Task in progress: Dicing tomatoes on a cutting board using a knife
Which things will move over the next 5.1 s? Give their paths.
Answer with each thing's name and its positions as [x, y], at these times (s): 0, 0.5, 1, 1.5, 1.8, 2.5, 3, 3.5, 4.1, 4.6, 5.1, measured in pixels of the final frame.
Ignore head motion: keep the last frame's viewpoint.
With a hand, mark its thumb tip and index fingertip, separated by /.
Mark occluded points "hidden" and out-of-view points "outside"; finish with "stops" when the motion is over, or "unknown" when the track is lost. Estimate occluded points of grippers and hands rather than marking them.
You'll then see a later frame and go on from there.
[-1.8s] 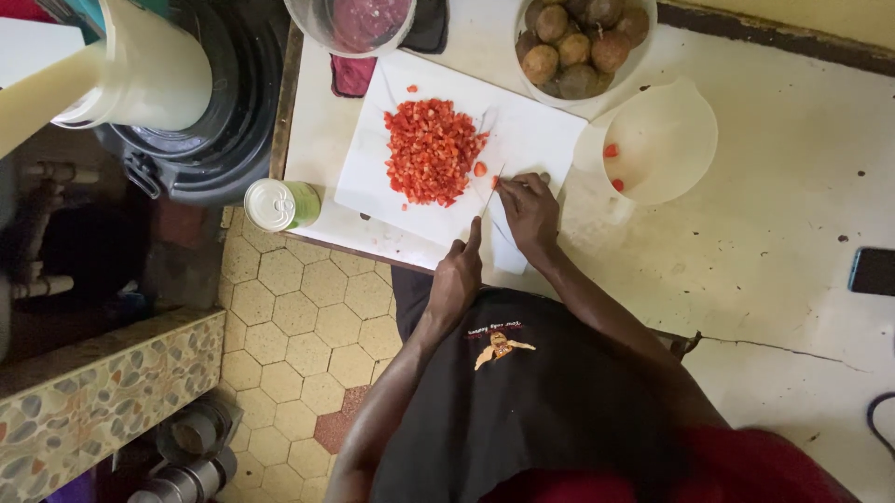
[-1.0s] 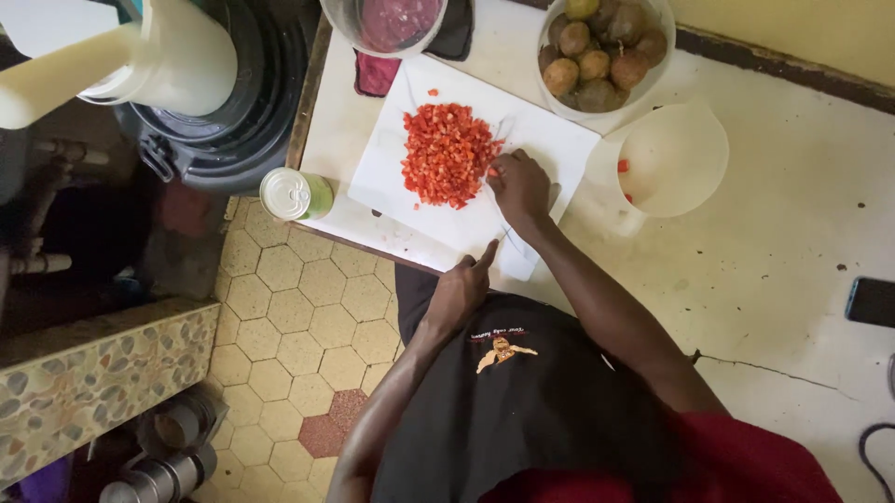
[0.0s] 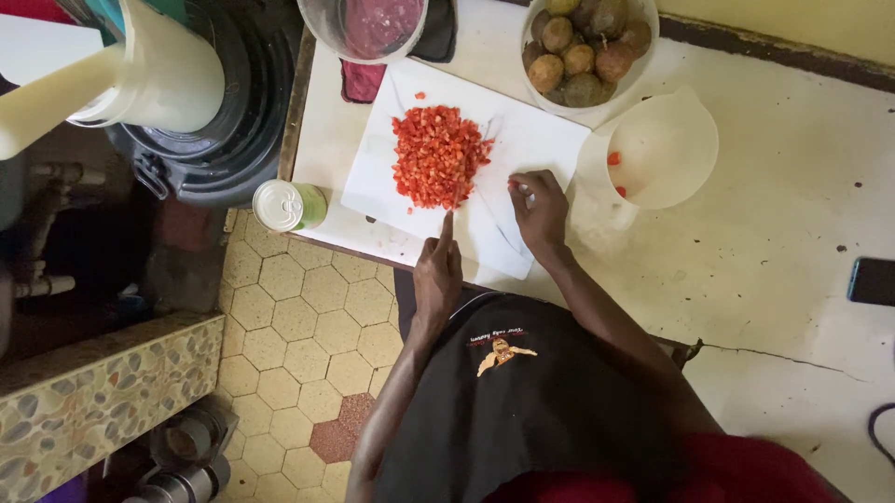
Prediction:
kitchen knife: [452, 204] [481, 215] [489, 218] [491, 218] [491, 221] [492, 220] [492, 222] [477, 220] [483, 213] [485, 211] [479, 222]
left hand: [452, 247]/[449, 214] [468, 259]/[472, 228] [474, 263]/[481, 231] [479, 263]/[483, 231] [477, 266]/[481, 233] [479, 266]/[483, 232] [478, 264]/[483, 233] [465, 263]/[468, 232] [473, 259]/[475, 227] [475, 256]/[476, 224] [469, 269]/[471, 235]

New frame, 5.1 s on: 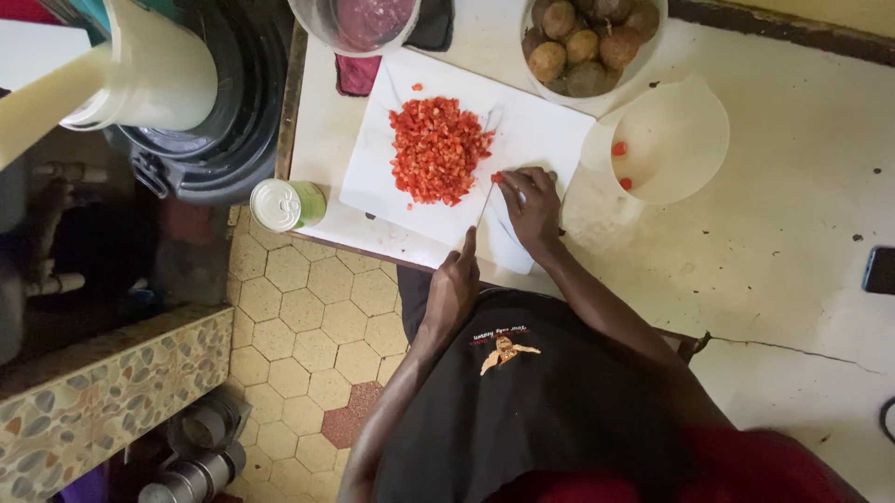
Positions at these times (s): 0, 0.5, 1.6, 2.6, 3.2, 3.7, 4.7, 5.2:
kitchen knife: [480, 215] [486, 206] [482, 219] [484, 217] [468, 193] [455, 193] [470, 183] [466, 192]
small tomato half: [496, 177] [497, 178] [498, 178] [497, 177] [474, 171] hidden hidden hidden
left hand: [470, 263]/[471, 229] [477, 253]/[478, 220] [472, 267]/[475, 233] [473, 264]/[477, 233] [462, 239]/[464, 206] [455, 240]/[446, 208] [466, 228]/[456, 201] [464, 241]/[456, 210]
right hand: [498, 180]/[500, 170] [497, 180]/[499, 171] [503, 180]/[502, 176] [503, 179]/[503, 175] [526, 176]/[515, 161] [505, 208]/[505, 188] [612, 183]/[615, 169] [623, 163]/[630, 171]

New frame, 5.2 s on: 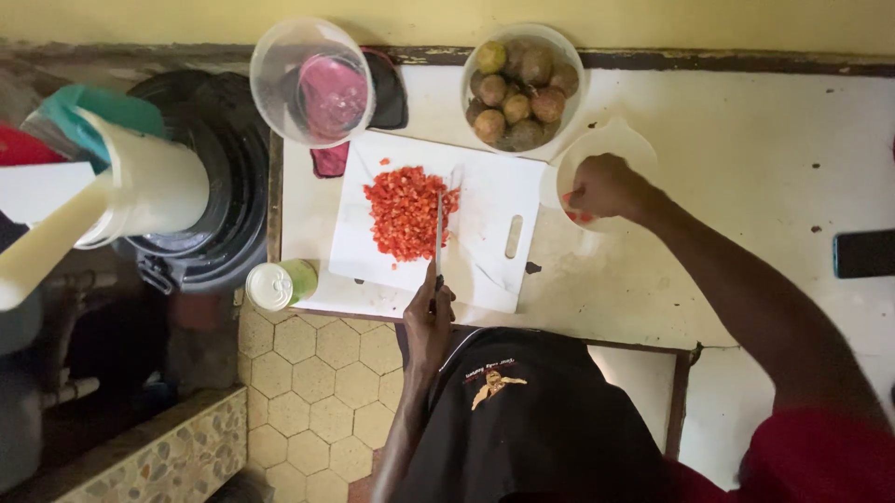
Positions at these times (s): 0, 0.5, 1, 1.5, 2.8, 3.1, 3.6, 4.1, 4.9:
kitchen knife: [438, 247] [431, 254] [433, 258] [447, 249] [464, 255] [449, 258] [449, 257] [448, 260] [457, 265]
small tomato chunk: [568, 198] [479, 257] [466, 237] [465, 223] [466, 227] [458, 225] [456, 223] [467, 219] [470, 232]
left hand: [443, 292]/[432, 264] [435, 297]/[424, 268] [434, 302]/[423, 275] [450, 295]/[441, 264] [464, 300]/[459, 268] [453, 302]/[446, 271] [450, 299]/[444, 267] [450, 301]/[446, 272] [453, 308]/[452, 279]
right hand: [577, 197]/[586, 203] [479, 260]/[483, 254] [476, 237]/[479, 231] [461, 225]/[463, 217] [469, 229]/[469, 226] [467, 227]/[466, 225] [458, 225]/[458, 220] [465, 224]/[462, 217] [473, 227]/[467, 230]

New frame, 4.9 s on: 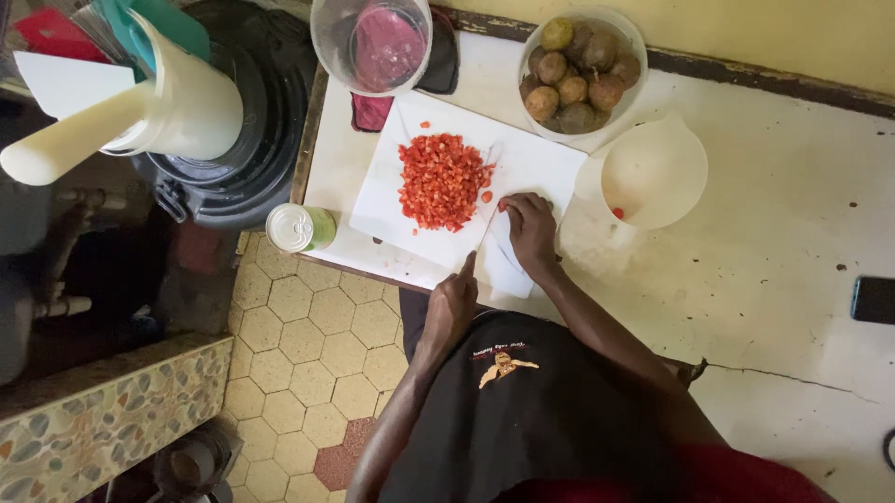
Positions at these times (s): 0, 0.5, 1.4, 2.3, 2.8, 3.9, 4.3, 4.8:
left hand: [470, 282]/[473, 252] [474, 278]/[477, 248] [472, 285]/[475, 256] [469, 284]/[468, 254] [466, 281]/[467, 252] [469, 279]/[471, 249] [464, 297]/[466, 268] [471, 278]/[472, 247]
right hand: [506, 202]/[499, 205] [501, 205]/[501, 201] [503, 205]/[502, 201] [506, 207]/[497, 192] [486, 216]/[492, 208] stops

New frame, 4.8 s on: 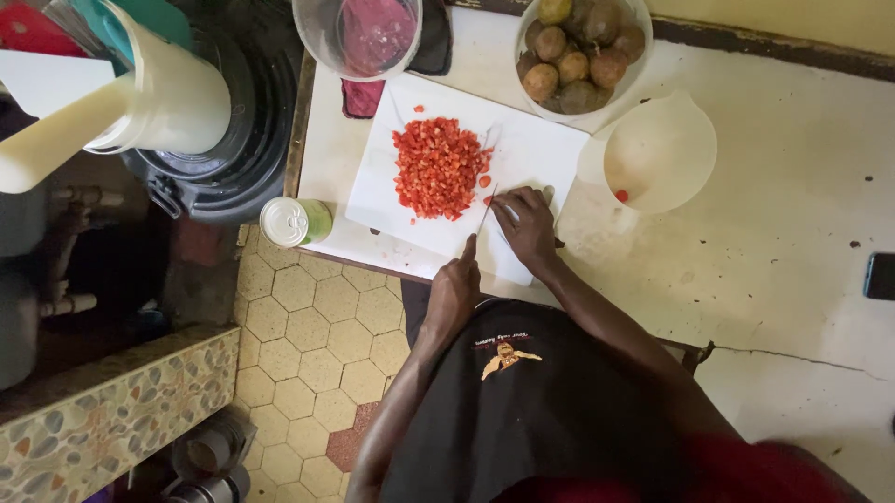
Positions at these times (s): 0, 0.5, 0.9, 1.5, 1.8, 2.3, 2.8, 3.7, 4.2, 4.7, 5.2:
kitchen knife: [481, 222] [469, 242] [474, 235] [477, 237] [462, 227] [472, 230] [482, 230] [473, 242] [471, 235] [477, 230] [474, 237]
small tomato half: [484, 180] [484, 180] [484, 180] [498, 175] [505, 199] [500, 214] [497, 199] [497, 199] [487, 200] stops
left hand: [473, 267]/[473, 236] [461, 290]/[462, 258] [466, 277]/[468, 247] [468, 281]/[470, 250] [456, 271]/[457, 241] [468, 275]/[467, 242] [472, 275]/[474, 244] [466, 288]/[467, 257] [466, 280]/[467, 250] [469, 272]/[470, 241] [468, 280]/[470, 250]
right hand: [490, 203]/[492, 199] [491, 202]/[491, 197] [500, 194]/[497, 191] [493, 180]/[496, 174] [501, 201]/[503, 195] [498, 215]/[498, 208] [496, 200]/[499, 192] [509, 196]/[497, 178] [487, 206]/[493, 198] stops

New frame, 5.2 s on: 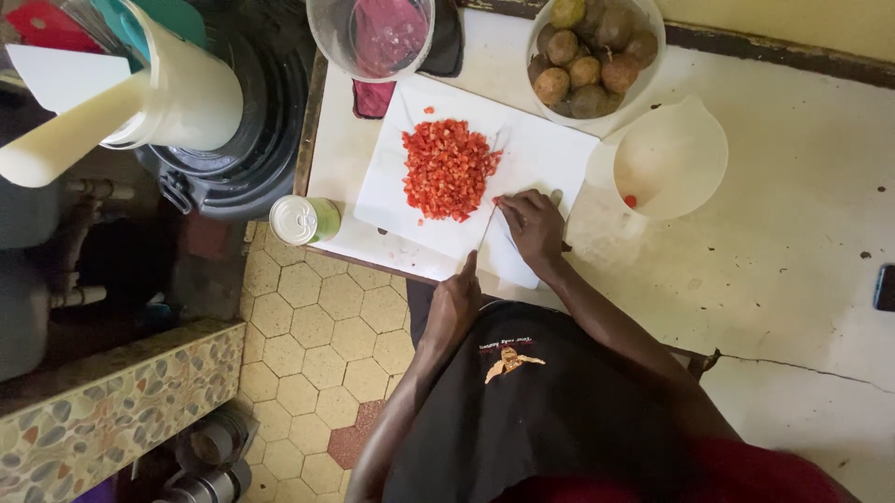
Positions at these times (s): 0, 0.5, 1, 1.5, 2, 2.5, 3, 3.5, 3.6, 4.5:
kitchen knife: [481, 239] [486, 227] [482, 231] [481, 243] [464, 211] [487, 227] [498, 224] [510, 203] [511, 200] [498, 209]
left hand: [474, 282]/[476, 252] [477, 268]/[480, 240] [473, 276]/[476, 247] [469, 287]/[472, 261] [462, 259]/[462, 226] [476, 274]/[478, 242] [482, 269]/[487, 240] [495, 245]/[496, 217] [495, 245]/[497, 215] [483, 259]/[488, 225]
right hand: [496, 204]/[498, 199] [497, 203]/[499, 199] [498, 202]/[500, 199] [500, 202]/[500, 199] [517, 209]/[519, 195] [531, 241]/[530, 225] [601, 218]/[595, 202] [652, 176]/[643, 161] [634, 185]/[629, 169] [608, 213]/[606, 212]

